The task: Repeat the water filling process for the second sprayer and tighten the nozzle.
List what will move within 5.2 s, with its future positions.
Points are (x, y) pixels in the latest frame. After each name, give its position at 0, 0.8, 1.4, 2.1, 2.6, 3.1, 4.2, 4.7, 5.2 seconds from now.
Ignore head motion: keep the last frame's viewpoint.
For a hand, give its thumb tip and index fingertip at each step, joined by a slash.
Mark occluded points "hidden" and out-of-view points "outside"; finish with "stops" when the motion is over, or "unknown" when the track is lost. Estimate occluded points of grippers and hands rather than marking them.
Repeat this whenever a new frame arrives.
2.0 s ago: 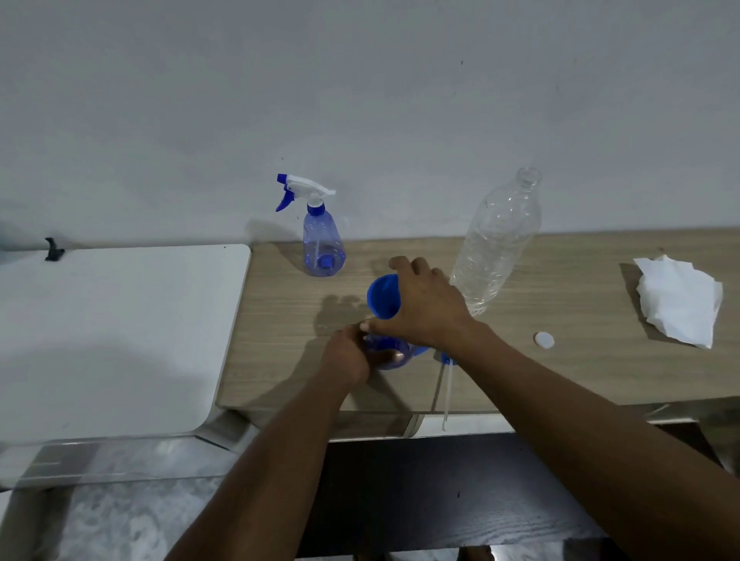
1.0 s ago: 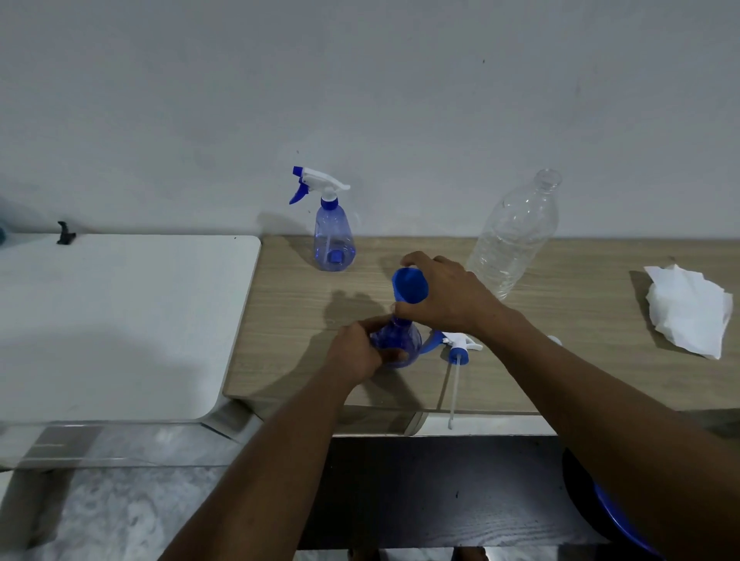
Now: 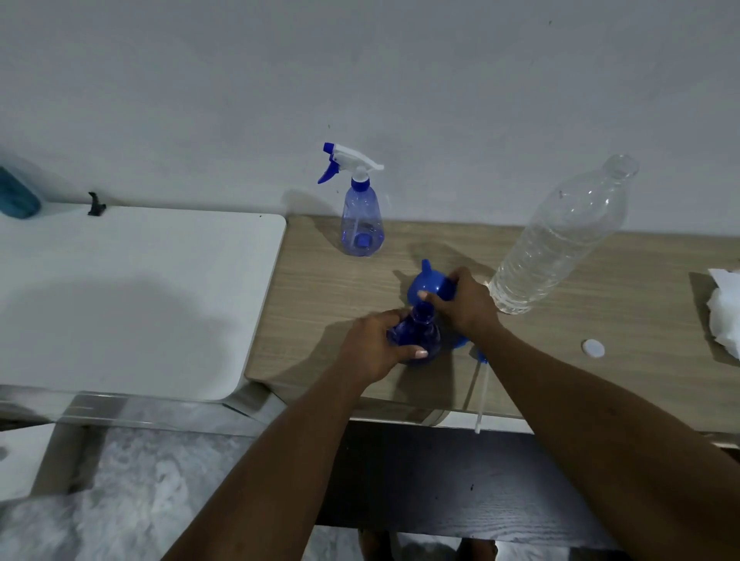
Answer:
round blue spray bottle: (419, 333) (424, 335) (424, 334) (422, 337) (423, 339) (426, 340) (484, 388) (530, 402) (490, 396)
white and blue spray nozzle with tube: (475, 348) (491, 339) (497, 207) (434, 294) (428, 293) (430, 297) (491, 335) (500, 338) (421, 333)
left hand: (422, 354)/(411, 312) (436, 356)/(419, 312) (433, 355)/(419, 310) (436, 353)/(421, 311) (438, 356)/(422, 321) (440, 359)/(427, 320) (500, 408)/(483, 365) (383, 395)/(356, 365) (293, 345)/(279, 324)
right hand: (420, 293)/(448, 285) (484, 343)/(500, 337) (481, 208)/(497, 203) (435, 318)/(433, 287) (417, 315)/(434, 289) (422, 318)/(436, 292) (462, 350)/(470, 336) (467, 350)/(465, 346) (401, 344)/(409, 351)

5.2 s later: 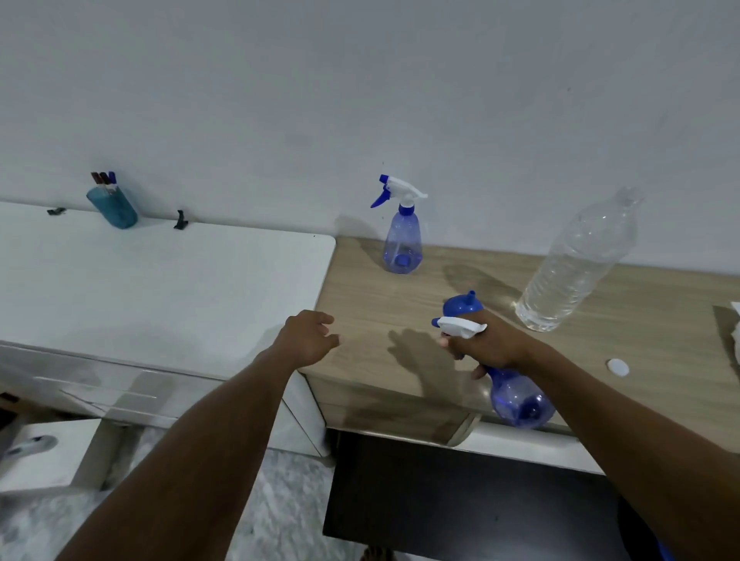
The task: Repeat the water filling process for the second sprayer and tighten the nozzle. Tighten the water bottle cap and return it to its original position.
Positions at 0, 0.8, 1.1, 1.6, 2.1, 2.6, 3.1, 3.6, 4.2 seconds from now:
round blue spray bottle: (519, 397) (480, 356) (476, 294) (457, 257) stops
white and blue spray nozzle with tube: (459, 329) (452, 284) (470, 221) (465, 219) (470, 215) stops
clear plastic water bottle: (578, 261) (578, 261) (578, 261) (578, 261) (578, 261) (578, 261) (587, 260) (613, 276) (625, 285)
white bottle cap: (617, 367) (617, 367) (617, 367) (617, 367) (617, 367) (617, 367) (631, 381) outside (702, 211)
left hand: (344, 339)/(331, 322) (351, 317)/(343, 303) (375, 294)/(368, 282) (402, 285)/(396, 270) (422, 290)/(416, 273) (544, 314)/(516, 283) (610, 286)/(558, 252) (640, 299)/(578, 267) (652, 309)/(586, 274)
right hand: (440, 340)/(447, 347) (443, 293)/(448, 295) (461, 225)/(473, 236) (467, 227)/(467, 218) (483, 227)/(489, 209) (596, 348)/(594, 332) (629, 381)/(617, 371) (729, 202)/(708, 205) (667, 219)/(678, 209)

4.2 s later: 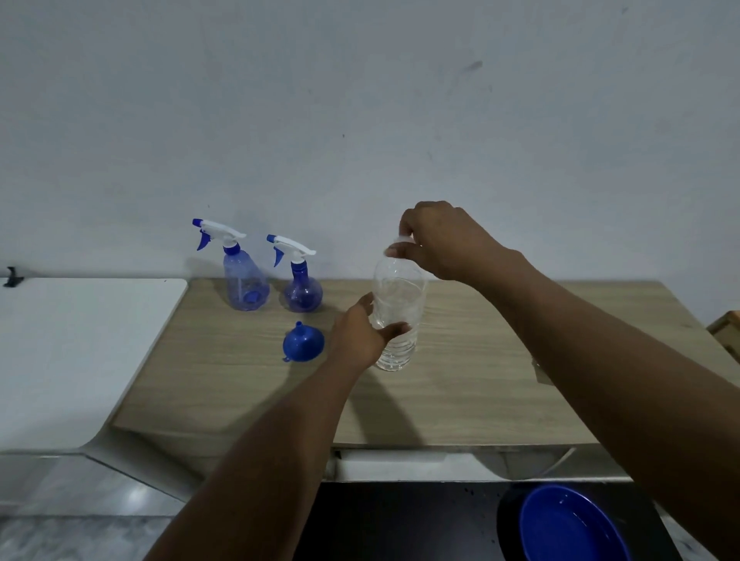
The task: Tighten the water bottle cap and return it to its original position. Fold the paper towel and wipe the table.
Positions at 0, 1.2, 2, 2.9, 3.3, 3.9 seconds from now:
blue plastic funnel: (303, 342) (303, 342) (310, 343) (361, 295) (367, 299) (362, 295)
clear plastic water bottle: (400, 304) (396, 307) (398, 307) (425, 242) (426, 247) (422, 248)
white bottle cap: (406, 238) (385, 241) (401, 245) (433, 174) (435, 188) (428, 188)
left hand: (415, 324)/(379, 296) (405, 325)/(377, 302) (299, 333)/(304, 326) (351, 276)/(353, 277) (357, 283)/(361, 282) (380, 294)/(378, 298)
right hand: (387, 246)/(407, 236) (372, 249)/(393, 247) (373, 334)/(406, 303) (402, 260)/(431, 245) (404, 264)/(433, 250) (467, 300)/(481, 303)

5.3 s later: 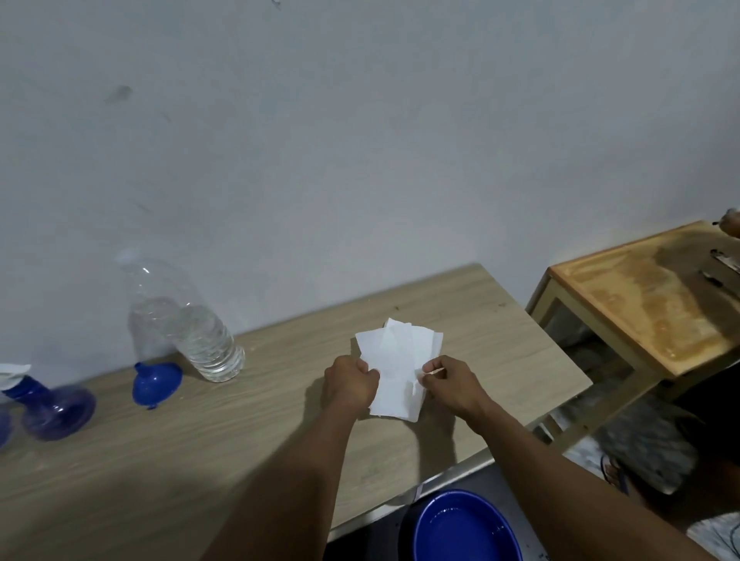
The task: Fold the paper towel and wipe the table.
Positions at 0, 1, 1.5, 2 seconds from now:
white paper towel sheet: (397, 368) (343, 359) (289, 374) (232, 442)
left hand: (370, 374)/(368, 380) (304, 338)/(306, 334) (254, 333)/(265, 326) (203, 389)/(216, 383)
right hand: (422, 377)/(425, 377) (395, 385)/(400, 369) (394, 382)/(400, 367) (254, 416)/(249, 419)

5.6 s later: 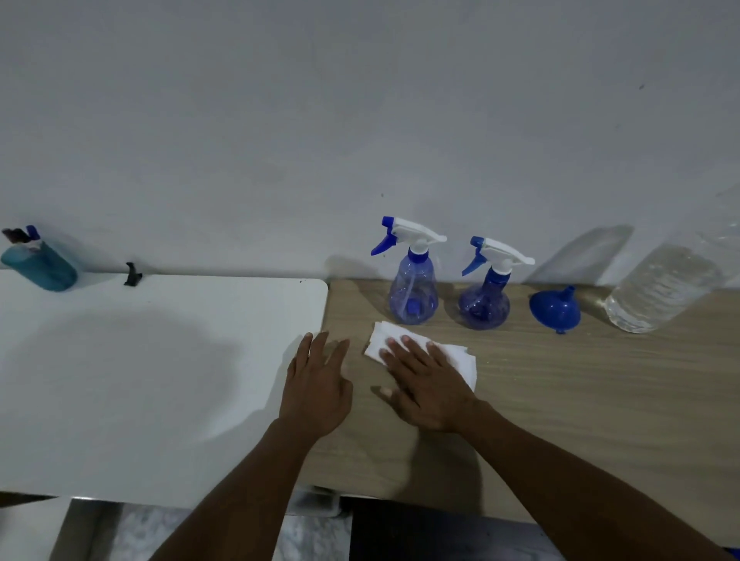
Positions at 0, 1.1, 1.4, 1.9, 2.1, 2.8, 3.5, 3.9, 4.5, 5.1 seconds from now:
white paper towel sheet: (421, 354) (565, 356) (575, 365) (674, 401) (665, 405) (441, 363) (344, 388) (393, 435) (667, 455) (726, 469)
left hand: (343, 381)/(341, 343) (434, 408)/(430, 369) (468, 416)/(460, 373) (512, 441)/(492, 394) (488, 447)/(467, 399) (310, 417)/(306, 376) (267, 435)/(268, 390) (327, 452)/(323, 405) (539, 473)/(516, 418) (554, 478)/(528, 423)
right hand: (384, 388)/(384, 347) (544, 363)/(555, 336) (546, 378)/(562, 341) (633, 407)/(668, 382) (616, 407)/(664, 391) (390, 373)/(442, 352) (304, 435)/(341, 379) (376, 485)/(390, 412) (670, 485)/(654, 418) (697, 463)/outside

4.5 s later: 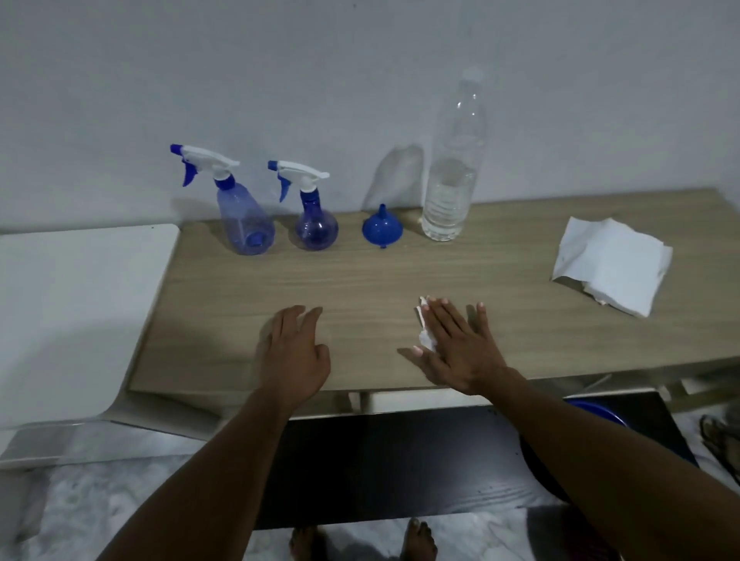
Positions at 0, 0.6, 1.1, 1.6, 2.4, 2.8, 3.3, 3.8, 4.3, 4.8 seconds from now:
white paper towel sheet: (428, 324) (473, 329) (365, 334) (250, 337) (178, 385) (382, 352) outside outside outside outside
left hand: (318, 348)/(316, 313) (328, 349)/(327, 316) (182, 375)/(190, 334) (82, 398)/(90, 355) (92, 376)/(99, 333) (239, 333)/(246, 280) (592, 419)/(624, 351) outside outside outside
right hand: (419, 342)/(429, 300) (447, 326)/(493, 311) (305, 337)/(368, 335) (221, 358)/(257, 331) (165, 388)/(162, 385) (374, 342)/(376, 344) outside outside outside outside

